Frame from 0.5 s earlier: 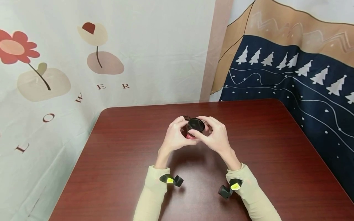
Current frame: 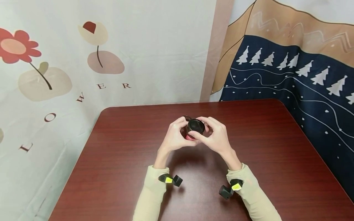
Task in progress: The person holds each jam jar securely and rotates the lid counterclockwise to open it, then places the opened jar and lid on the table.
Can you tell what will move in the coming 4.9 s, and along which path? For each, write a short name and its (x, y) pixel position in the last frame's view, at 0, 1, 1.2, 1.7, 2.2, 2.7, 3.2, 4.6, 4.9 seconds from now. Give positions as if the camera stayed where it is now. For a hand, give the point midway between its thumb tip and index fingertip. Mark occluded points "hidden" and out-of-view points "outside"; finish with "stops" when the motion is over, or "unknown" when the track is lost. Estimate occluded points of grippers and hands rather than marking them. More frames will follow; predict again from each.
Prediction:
glass jam jar with red label: (191, 131) (192, 136) (192, 137) (192, 138) (191, 140) (191, 141) (191, 142) (192, 135) (193, 136)
black jar lid with white inside: (196, 126) (197, 130) (197, 131) (197, 133) (195, 135) (196, 136) (195, 136) (199, 130) (198, 131)
left hand: (193, 135) (193, 142) (193, 143) (193, 145) (194, 145) (194, 146) (194, 145) (195, 140) (195, 141)
right hand: (189, 127) (189, 131) (190, 132) (189, 134) (188, 136) (188, 137) (188, 137) (190, 131) (190, 132)

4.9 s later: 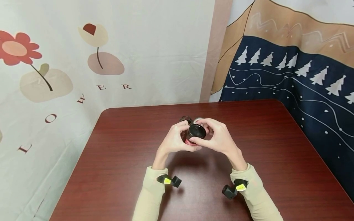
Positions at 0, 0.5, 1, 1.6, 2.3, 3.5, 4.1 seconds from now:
left hand: (195, 141) (195, 142) (194, 144) (194, 145) (192, 144) (188, 144) (187, 146)
right hand: (190, 133) (189, 134) (190, 135) (190, 134) (193, 131) (194, 133) (196, 136)

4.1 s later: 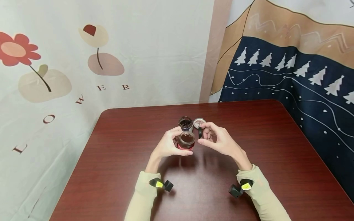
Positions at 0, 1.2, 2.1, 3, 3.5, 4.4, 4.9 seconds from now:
glass jam jar with red label: (186, 141) (183, 143) (182, 143) (180, 140) stops
left hand: (187, 145) (183, 148) (182, 148) (180, 144) stops

